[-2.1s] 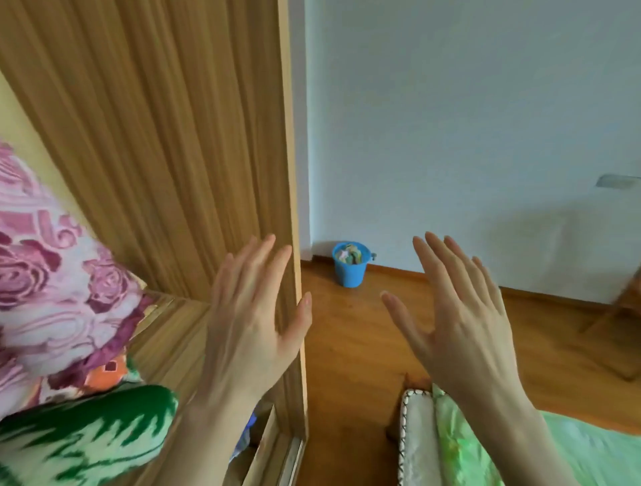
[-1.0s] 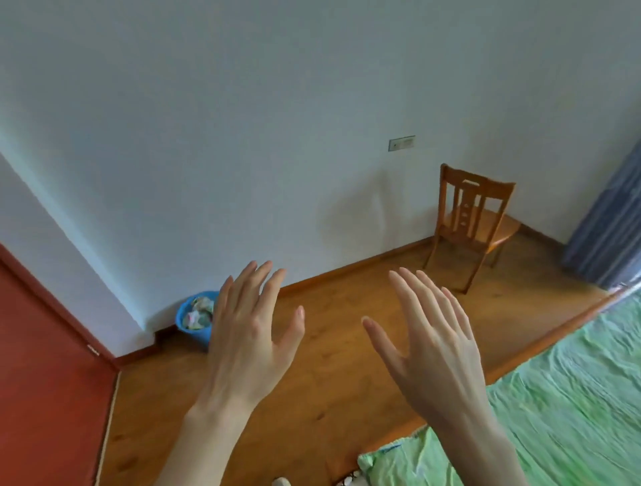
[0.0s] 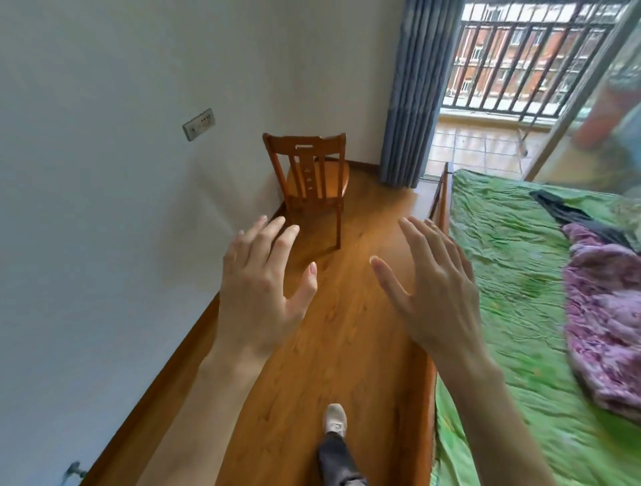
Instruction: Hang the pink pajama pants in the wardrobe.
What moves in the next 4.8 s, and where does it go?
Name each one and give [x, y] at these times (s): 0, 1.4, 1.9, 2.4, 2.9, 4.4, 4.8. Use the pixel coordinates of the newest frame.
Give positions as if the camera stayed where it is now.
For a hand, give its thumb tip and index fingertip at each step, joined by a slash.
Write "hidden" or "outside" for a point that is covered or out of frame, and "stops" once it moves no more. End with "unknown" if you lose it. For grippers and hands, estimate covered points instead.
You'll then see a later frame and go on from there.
left hand: [314, 265]/[297, 229] [430, 61]/[430, 53] [454, 47]/[455, 39] [479, 27]/[479, 20] [505, 26]/[508, 20] outside outside
right hand: [377, 259]/[404, 220] [456, 64]/[476, 56] [471, 50]/[488, 44] [495, 28]/[511, 24] [522, 28]/[540, 24] outside outside

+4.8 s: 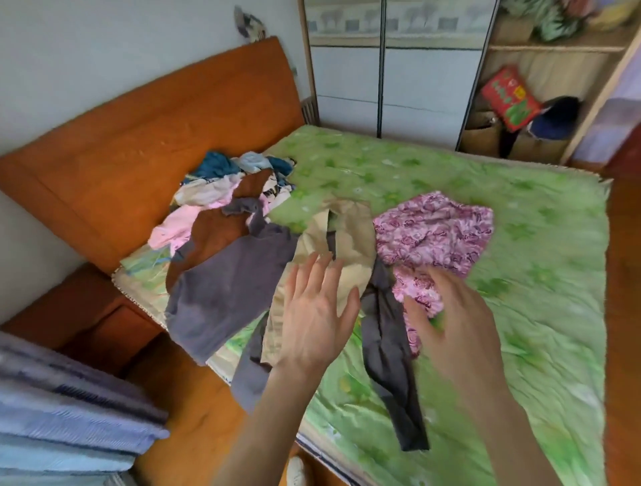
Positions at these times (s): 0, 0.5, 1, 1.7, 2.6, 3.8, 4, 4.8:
pink floral pajama pants: [431, 240] [431, 240] [431, 240] [431, 240] [426, 240] [424, 221] [429, 204] [450, 226]
left hand: [350, 286]/[337, 264] [325, 228]/[322, 209] [359, 216]/[359, 204] [379, 224]/[380, 219] [399, 227]/[389, 215] [410, 188]/[410, 183] [415, 166]/[417, 161] [405, 205]/[408, 217]
right hand: [408, 298]/[424, 270] [374, 241]/[407, 229] [409, 222]/[435, 219] [425, 244]/[444, 244] [437, 274]/[465, 274] [483, 201]/[480, 202] [500, 164]/[494, 168] [530, 238]/[518, 230]

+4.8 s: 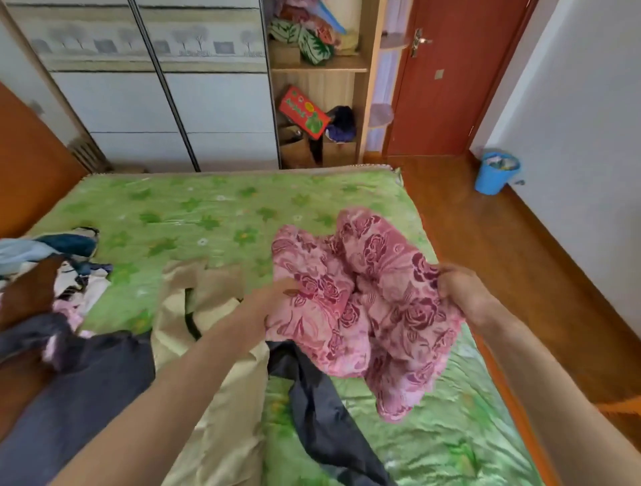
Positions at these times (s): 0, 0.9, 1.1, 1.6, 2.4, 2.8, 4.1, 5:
pink floral pajama pants: [366, 306] [366, 358] [364, 355] [360, 373] [377, 403] [459, 449] outside outside
left hand: [299, 290]/[305, 299] [317, 324]/[312, 324] [308, 318]/[306, 315] [305, 303]/[303, 292] [338, 332]/[323, 298] [415, 320]/[415, 294] unknown
right hand: [441, 291]/[426, 284] [421, 313]/[412, 313] [426, 308]/[425, 320] [410, 315]/[415, 311] [460, 377]/[486, 354] outside unknown

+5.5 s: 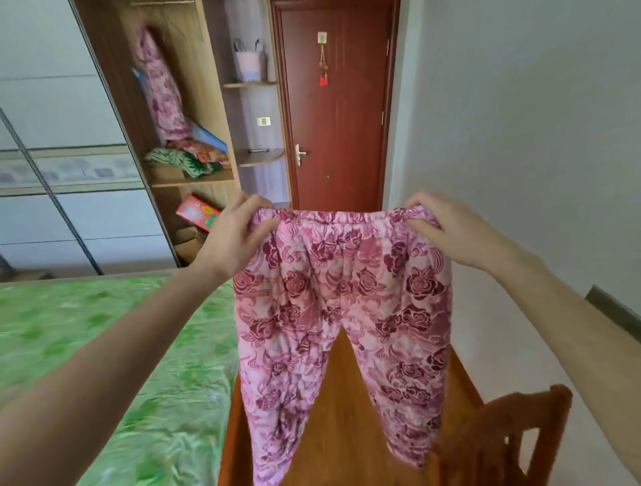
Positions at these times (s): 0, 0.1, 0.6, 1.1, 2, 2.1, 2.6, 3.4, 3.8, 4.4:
pink floral pajama pants: [340, 306] [340, 301] [313, 236] [299, 191] [273, 154] [267, 152] [239, 145] [214, 134] [201, 129] [176, 114]
left hand: [276, 222]/[269, 212] [278, 216]/[270, 209] [269, 173]/[265, 171] [267, 149]/[265, 148] [243, 132]/[241, 132] [238, 131]/[236, 130] [213, 129]/[208, 125] [183, 117]/[179, 118] [171, 112]/[166, 112] [151, 100]/[148, 98]
right hand: [406, 221]/[405, 216] [399, 216]/[399, 212] [358, 173]/[360, 175] [333, 147]/[334, 146] [286, 126]/[286, 124] [279, 125]/[280, 123] [246, 122]/[247, 119] [214, 113]/[213, 109] [200, 107]/[199, 101] [182, 95]/[182, 90]

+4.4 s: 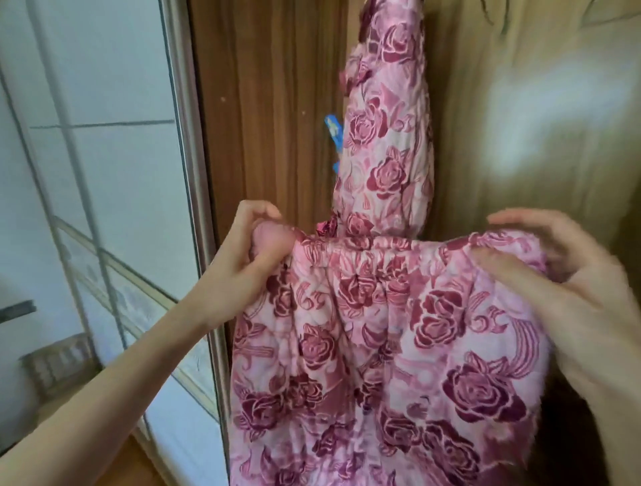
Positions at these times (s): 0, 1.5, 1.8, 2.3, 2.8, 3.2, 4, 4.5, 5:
pink floral pajama pants: [386, 361] [365, 186] [340, 181] [327, 179] [353, 214] [342, 234] [340, 234] [352, 255] [347, 278]
teal wire hanger: hidden outside outside outside [482, 45] outside [416, 80] [424, 169] [373, 158]
left hand: [290, 236]/[283, 223] [337, 46]/[342, 49] [322, 54]/[323, 56] [316, 64]/[317, 65] [339, 80]/[342, 77] [334, 100]/[334, 98] [325, 107]/[325, 104] [303, 121]/[306, 119] [331, 153]/[343, 160]
right hand: [476, 256]/[494, 220] outside outside outside [476, 0]/[500, 53] outside [447, 47]/[462, 85] [433, 146]/[463, 178] [348, 150]/[360, 159]

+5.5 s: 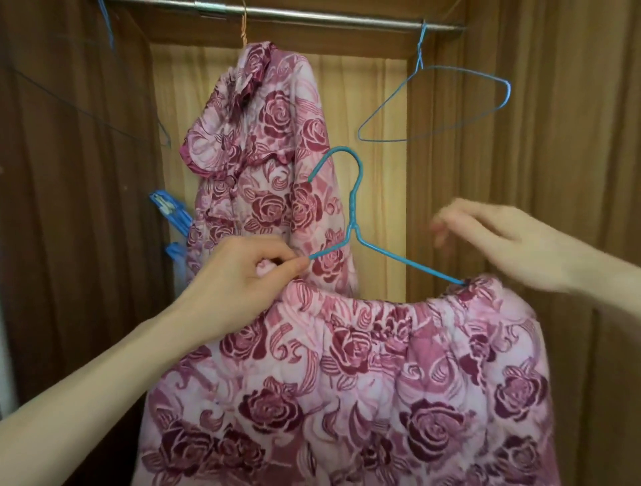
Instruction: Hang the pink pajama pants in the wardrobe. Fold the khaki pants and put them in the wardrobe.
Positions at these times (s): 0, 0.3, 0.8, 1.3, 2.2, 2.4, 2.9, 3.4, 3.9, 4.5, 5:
pink floral pajama pants: [356, 386] [385, 376] hidden hidden [594, 333] [540, 316] [462, 251] [424, 210] [396, 194] [375, 209] [393, 243]
teal wire hanger: [356, 251] [373, 230] hidden hidden [515, 159] [473, 143] [403, 84] [377, 41] [352, 46] [341, 61] [343, 77]
left hand: [302, 262]/[304, 275] [320, 243]/[316, 265] unknown
right hand: [444, 208]/[433, 238] [468, 258]/[501, 271] unknown

